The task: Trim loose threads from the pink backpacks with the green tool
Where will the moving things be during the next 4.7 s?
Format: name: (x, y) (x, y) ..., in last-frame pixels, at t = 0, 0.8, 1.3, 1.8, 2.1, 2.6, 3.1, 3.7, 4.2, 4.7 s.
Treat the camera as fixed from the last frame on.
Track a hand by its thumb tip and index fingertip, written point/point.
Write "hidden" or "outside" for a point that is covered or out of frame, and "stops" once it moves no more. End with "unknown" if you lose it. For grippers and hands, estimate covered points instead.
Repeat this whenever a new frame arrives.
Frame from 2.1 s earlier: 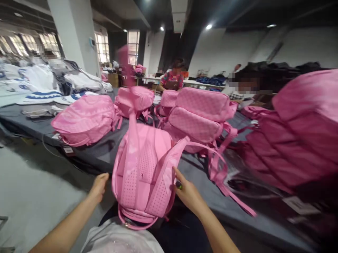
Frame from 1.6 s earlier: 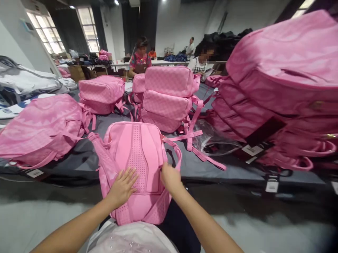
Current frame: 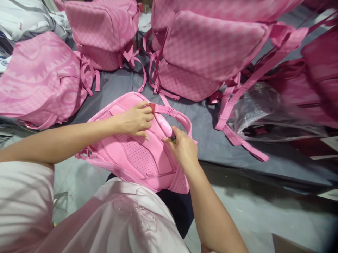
pink patterned backpack: (136, 143) (133, 139) (128, 134) (127, 132) (127, 132) (127, 130) (127, 130) (127, 132) (131, 135) (134, 152)
green pen-shaped thread trimmer: (173, 138) (178, 150) (187, 137) (183, 133) (182, 133) (182, 131) (183, 130) (185, 135) (186, 145) (149, 148)
left hand: (149, 139)/(143, 126) (158, 138)/(156, 131) (159, 136)/(159, 136) (159, 136)/(160, 137) (159, 136)/(160, 136) (160, 136)/(160, 136) (159, 136)/(160, 137) (158, 136)/(159, 136) (144, 132)/(141, 127) (134, 135)/(132, 132)
right hand: (165, 138)/(170, 130) (200, 135)/(176, 138) (171, 130)/(176, 133) (168, 129)/(172, 131) (168, 128)/(172, 131) (169, 127)/(171, 130) (169, 126)/(172, 130) (167, 130)/(170, 133) (169, 138)/(174, 132) (144, 143)/(139, 137)

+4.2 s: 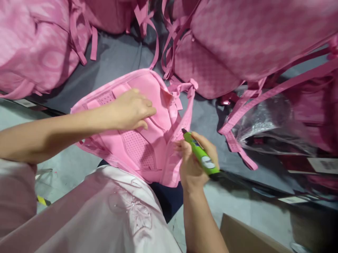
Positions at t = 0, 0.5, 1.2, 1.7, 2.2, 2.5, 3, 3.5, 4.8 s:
pink patterned backpack: (132, 128) (137, 153) (135, 144) (138, 142) (138, 142) (139, 142) (139, 143) (138, 141) (136, 142)
green pen-shaped thread trimmer: (201, 153) (158, 153) (160, 140) (160, 132) (159, 133) (160, 133) (160, 132) (157, 131) (153, 131)
left hand: (149, 127)/(146, 120) (140, 133)/(138, 127) (144, 119)/(171, 90) (146, 119)/(170, 92) (148, 115)/(168, 90) (144, 112)/(167, 89) (147, 116)/(170, 90) (146, 112)/(169, 90) (144, 111)/(168, 88)
right hand: (181, 140)/(187, 134) (151, 143)/(148, 138) (152, 138)/(154, 128) (154, 132)/(146, 128) (155, 132)/(148, 126) (156, 133)/(149, 125) (154, 132)/(147, 123) (151, 131)/(146, 124) (149, 130)/(145, 124)

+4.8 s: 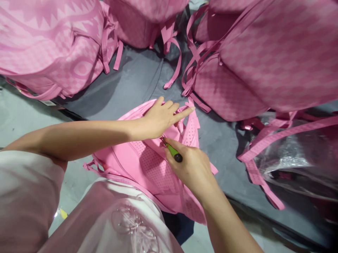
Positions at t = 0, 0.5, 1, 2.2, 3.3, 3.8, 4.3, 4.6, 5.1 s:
pink patterned backpack: (151, 157) (153, 164) (155, 164) (155, 159) (156, 159) (155, 160) (153, 160) (135, 154) (139, 150)
green pen-shaped thread trimmer: (172, 150) (164, 152) (156, 150) (156, 145) (157, 145) (163, 147) (160, 147) (173, 155) hidden
left hand: (163, 126)/(193, 108) (141, 129)/(176, 89) (137, 126)/(169, 103) (134, 120)/(153, 95) (137, 120)/(158, 94) (142, 121)/(173, 101) (142, 119)/(170, 101) (144, 119)/(166, 101) (145, 115)/(162, 101)
right hand: (167, 148)/(163, 140) (156, 149)/(151, 142) (150, 148)/(146, 137) (151, 144)/(148, 133) (152, 144)/(148, 133) (156, 146)/(152, 135) (153, 143)/(150, 133) (174, 152)/(168, 145) (292, 176)/(298, 178)

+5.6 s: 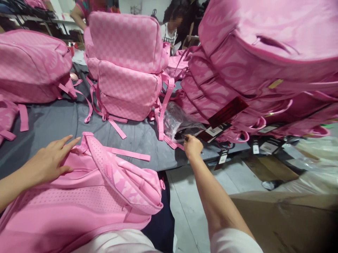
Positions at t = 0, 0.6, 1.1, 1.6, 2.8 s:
pink patterned backpack: (82, 193) (71, 219) (79, 208) (81, 202) (87, 192)
green pen-shaped thread trimmer: hidden (137, 191) (100, 171) (102, 164) (106, 169)
small black card: (186, 138) (99, 177) (75, 166) (65, 182) (68, 180)
left hand: (69, 156)/(77, 137) (97, 179)/(100, 181) (57, 194)/(49, 177) (41, 196)/(43, 190) (46, 191)/(53, 184)
right hand: (186, 140)/(184, 137) (125, 177)/(109, 172) (91, 166)/(82, 170) (78, 179)/(80, 181) (80, 177)/(78, 181)

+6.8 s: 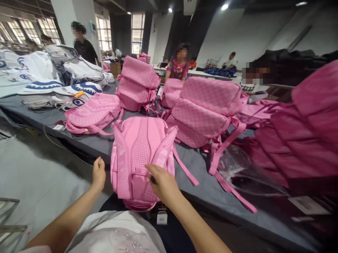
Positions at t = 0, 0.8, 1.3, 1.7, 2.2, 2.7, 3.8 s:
pink patterned backpack: (143, 158) (145, 159) (148, 157) (149, 155) (146, 153) (147, 152) (148, 150)
green pen-shaped thread trimmer: (153, 180) (175, 179) (174, 179) (183, 179) (186, 164) (184, 166) (182, 164)
left hand: (106, 157)/(109, 151) (164, 169)/(167, 161) (170, 148)/(163, 143) (166, 154)/(163, 147) (164, 161)/(165, 155) stops
right hand: (153, 174)/(145, 167) (172, 176)/(176, 177) (172, 176)/(176, 174) (175, 172)/(177, 172) (181, 161)/(182, 159) (177, 159)/(178, 161) (174, 158)/(176, 162)

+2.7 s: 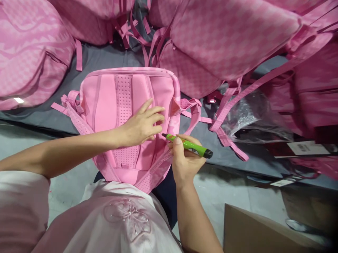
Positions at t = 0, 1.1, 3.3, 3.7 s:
pink patterned backpack: (128, 125) (128, 122) (135, 186) (137, 169)
green pen-shaped thread trimmer: (187, 145) (184, 141) hidden (158, 153)
left hand: (156, 134)/(155, 131) (157, 131)/(156, 129) (144, 175)/(133, 156) (139, 135)/(143, 118)

